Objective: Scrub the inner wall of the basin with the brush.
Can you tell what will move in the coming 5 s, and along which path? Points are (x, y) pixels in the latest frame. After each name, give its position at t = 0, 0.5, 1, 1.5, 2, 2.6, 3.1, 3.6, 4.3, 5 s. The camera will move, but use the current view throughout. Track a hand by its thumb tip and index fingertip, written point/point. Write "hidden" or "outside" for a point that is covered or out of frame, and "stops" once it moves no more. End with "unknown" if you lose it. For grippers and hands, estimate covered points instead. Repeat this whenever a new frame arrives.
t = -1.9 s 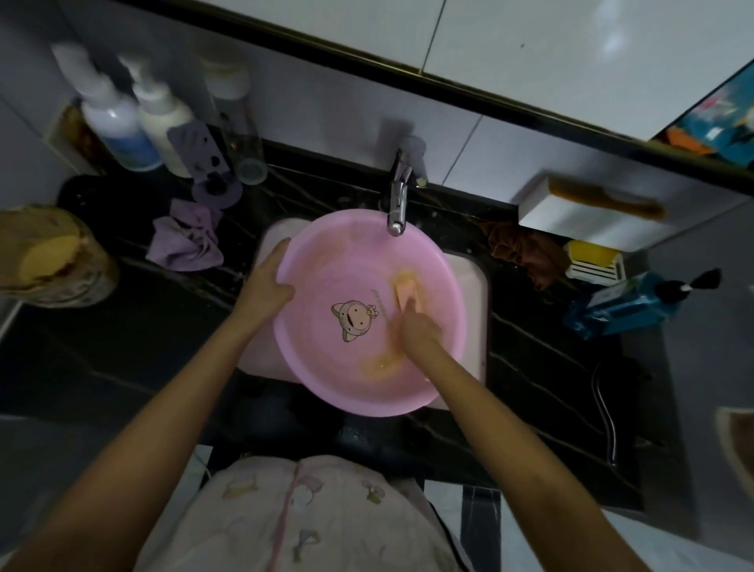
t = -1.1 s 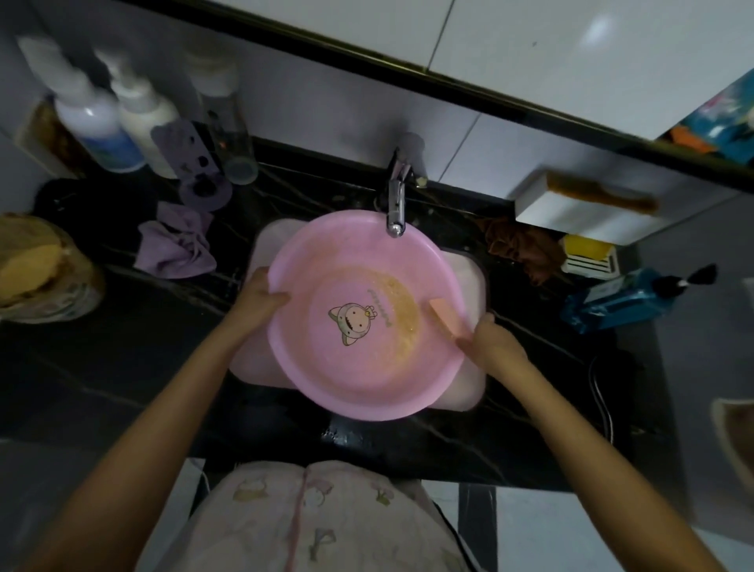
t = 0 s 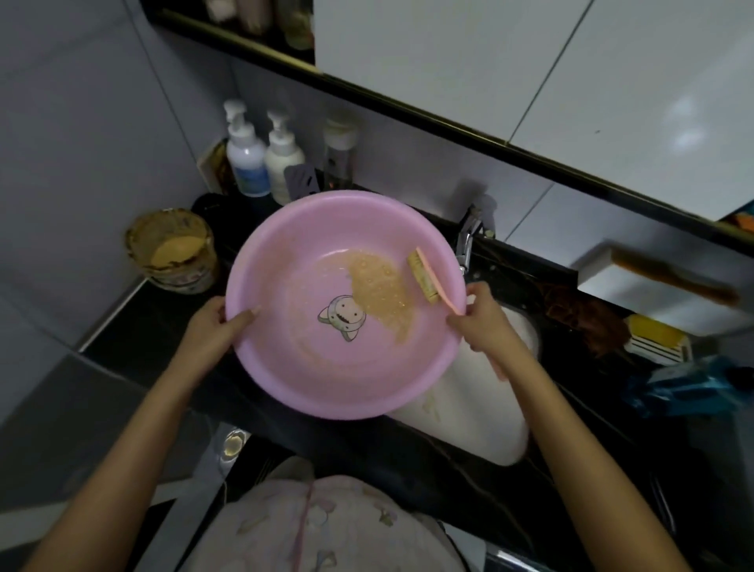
pink plastic basin: (345, 304) (366, 290) (358, 305) (344, 298) (334, 289) (347, 276) (353, 278) (353, 279) (356, 282) (358, 285)
peach-colored scrub brush: (452, 307) (448, 244) (423, 261) (386, 374) (311, 387) (338, 390) (359, 392) (325, 389) (400, 348) (421, 293)
left hand: (260, 305)/(246, 299) (288, 306)/(272, 290) (292, 255)/(283, 258) (256, 280)/(260, 260) (247, 306)/(253, 293) (277, 305)/(285, 298) (284, 305)/(292, 297) (286, 311)/(294, 299) (286, 314)/(294, 309) (284, 313)/(293, 296)
right hand: (450, 318)/(461, 295) (462, 252)/(460, 215) (433, 275)/(417, 237) (400, 398)/(388, 350) (298, 380)/(298, 360) (328, 377)/(318, 367) (352, 386)/(345, 369) (323, 384)/(319, 362) (404, 354)/(395, 325) (428, 301)/(414, 279)

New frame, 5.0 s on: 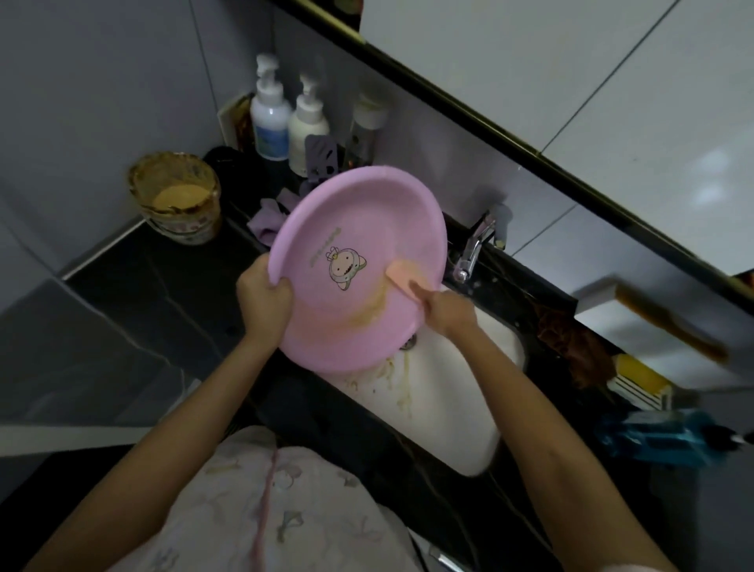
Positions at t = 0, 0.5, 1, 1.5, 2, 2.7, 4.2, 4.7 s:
peach-colored scrub brush: (419, 290) (354, 364) (417, 278) (373, 334) (371, 337) (319, 352) (367, 358) (365, 353)
right hand: (424, 300)/(415, 275) (352, 358)/(342, 339) (428, 291)/(410, 264) (371, 347)/(374, 316) (373, 354)/(371, 324) (310, 329)/(301, 318) (356, 347)/(351, 335) (361, 348)/(366, 321)

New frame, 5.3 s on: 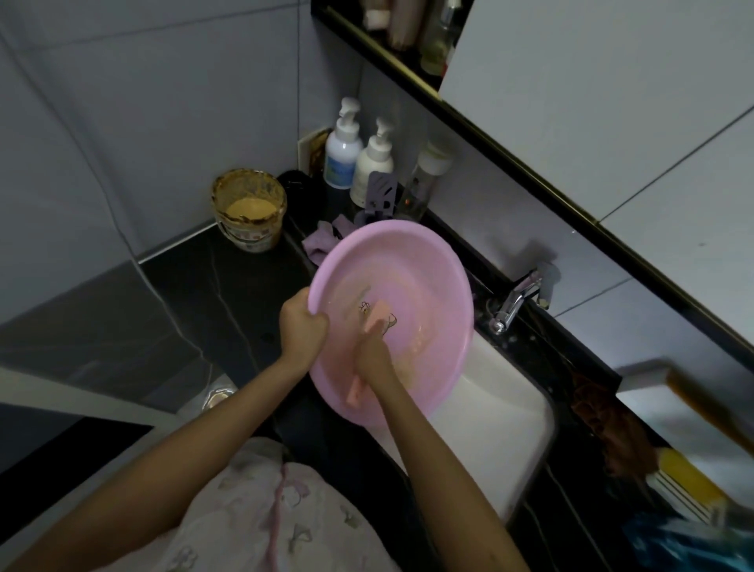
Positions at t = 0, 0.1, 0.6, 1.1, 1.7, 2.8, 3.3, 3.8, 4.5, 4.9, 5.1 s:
pink plastic basin: (391, 322) (390, 323) (390, 325) (391, 326) (383, 327) (373, 318) stops
peach-colored scrub brush: (369, 342) (347, 331) (366, 314) (367, 308) (410, 382) (403, 370) (376, 394) (434, 276) (461, 276) (429, 357) (377, 389)
left hand: (318, 315)/(327, 293) (319, 312)/(327, 293) (316, 313)/(326, 293) (318, 310)/(327, 293) (327, 287)/(337, 252) (361, 234)/(369, 228) (363, 233)/(369, 228) (365, 235)/(371, 230) (362, 235)/(367, 233) (354, 235)/(362, 230) (351, 235)/(360, 231)
right hand: (363, 337)/(385, 322) (342, 318)/(359, 299) (355, 321)/(379, 296) (358, 307)/(377, 279) (412, 395)/(412, 365) (401, 381)/(399, 351) (385, 393)/(373, 386) (435, 280)/(413, 253) (455, 290)/(449, 280) (421, 368)/(417, 329) (369, 403)/(376, 376)

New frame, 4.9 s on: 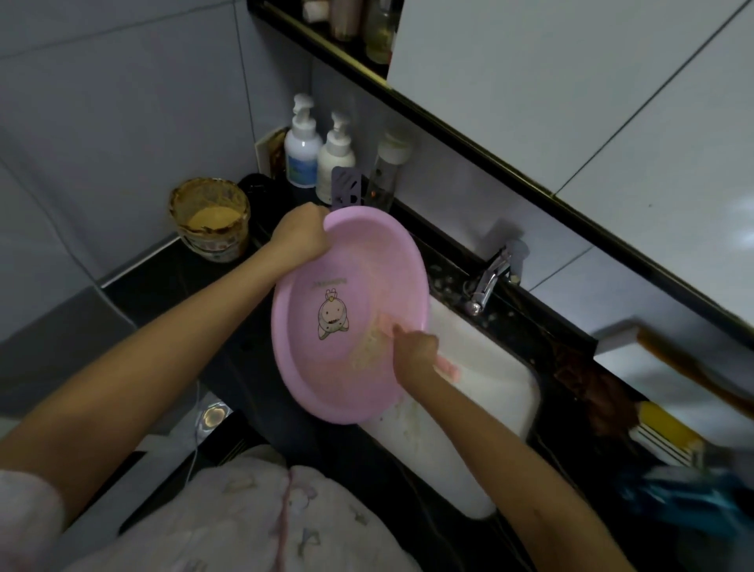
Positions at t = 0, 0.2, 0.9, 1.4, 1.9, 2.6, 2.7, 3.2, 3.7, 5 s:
pink plastic basin: (350, 315) (351, 315) (395, 353) (452, 405) (517, 404) (542, 414) (540, 415) (534, 412) (465, 388) (466, 378)
peach-colored scrub brush: (412, 346) (364, 384) (481, 390) (589, 456) (651, 426) (699, 464) (698, 471) (659, 436) (600, 448) (556, 434)
left hand: (321, 234)/(329, 228) (318, 234)/(328, 229) (334, 300)/(342, 286) (381, 358)/(393, 345) (434, 372)/(440, 360) (447, 378)/(445, 363) (454, 385)/(446, 364) (468, 488)/(483, 464) (420, 340)/(430, 347) (476, 310)/(448, 323)
right hand: (406, 358)/(398, 320) (358, 399)/(362, 371) (476, 396)/(501, 385) (558, 457)/(563, 438) (614, 434)/(633, 411) (631, 458)/(640, 445) (631, 462)/(637, 452) (603, 439)/(659, 434) (584, 431)/(635, 406) (556, 415)/(566, 393)

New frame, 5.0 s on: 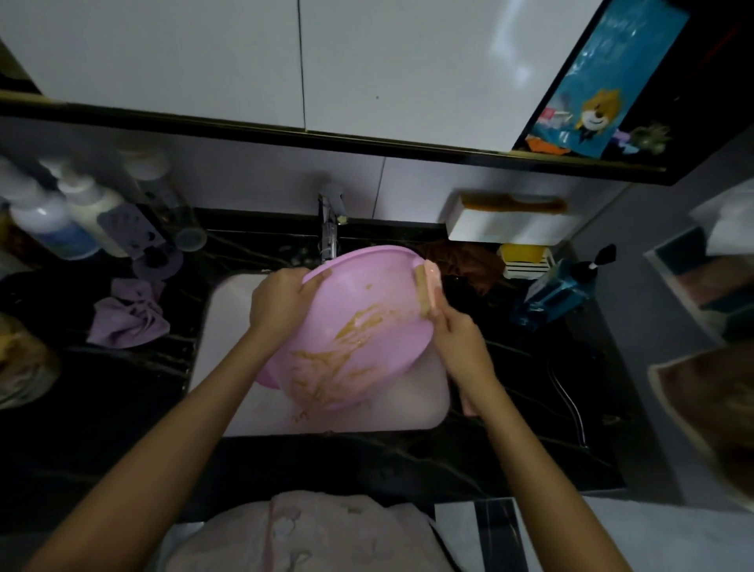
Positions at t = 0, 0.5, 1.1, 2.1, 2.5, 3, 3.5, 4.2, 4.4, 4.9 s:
pink plastic basin: (353, 329) (353, 329) (353, 327) (351, 328) (352, 324) (348, 318) (349, 319) (340, 320) stops
peach-colored scrub brush: (443, 321) (441, 315) (442, 317) (433, 311) (424, 323) (421, 322) (428, 313) (410, 310) (382, 318) (393, 308)
right hand: (433, 308)/(433, 284) (434, 309)/(431, 284) (440, 310)/(437, 285) (431, 305)/(427, 278) (422, 326)/(421, 293) (413, 320)/(415, 289) (423, 311)/(434, 278) (409, 308)/(410, 276) (382, 321)/(375, 282) (396, 316)/(381, 278)

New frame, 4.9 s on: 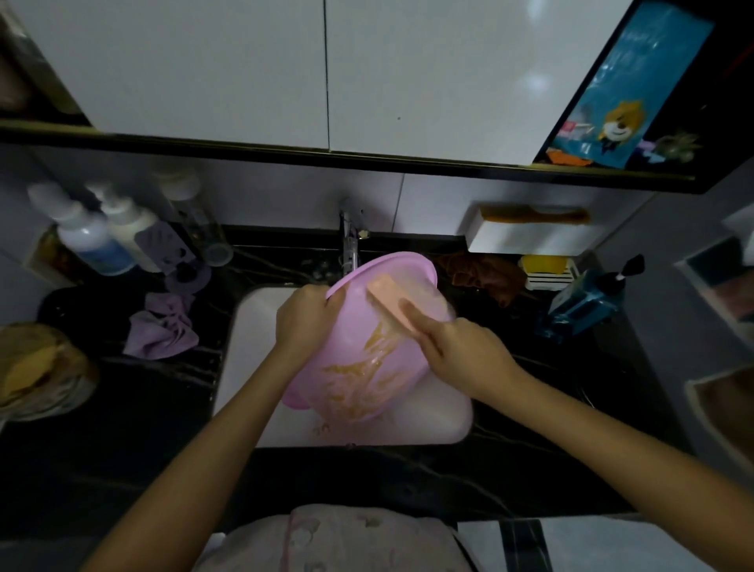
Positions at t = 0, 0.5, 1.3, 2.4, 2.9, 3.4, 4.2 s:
peach-colored scrub brush: (415, 321) (410, 327) (445, 313) (451, 323) (418, 339) (404, 345) (439, 317)
left hand: (336, 287)/(330, 313) (350, 291)/(344, 314) (323, 314)/(318, 337) (322, 303)/(307, 337) (323, 301)/(304, 337) (327, 301)/(313, 337) (329, 306)/(318, 339)
right hand: (418, 329)/(403, 291) (414, 341)/(399, 296) (442, 313)/(434, 285) (445, 325)/(442, 291) (415, 349)/(427, 312) (397, 358)/(412, 316) (434, 313)/(440, 282)

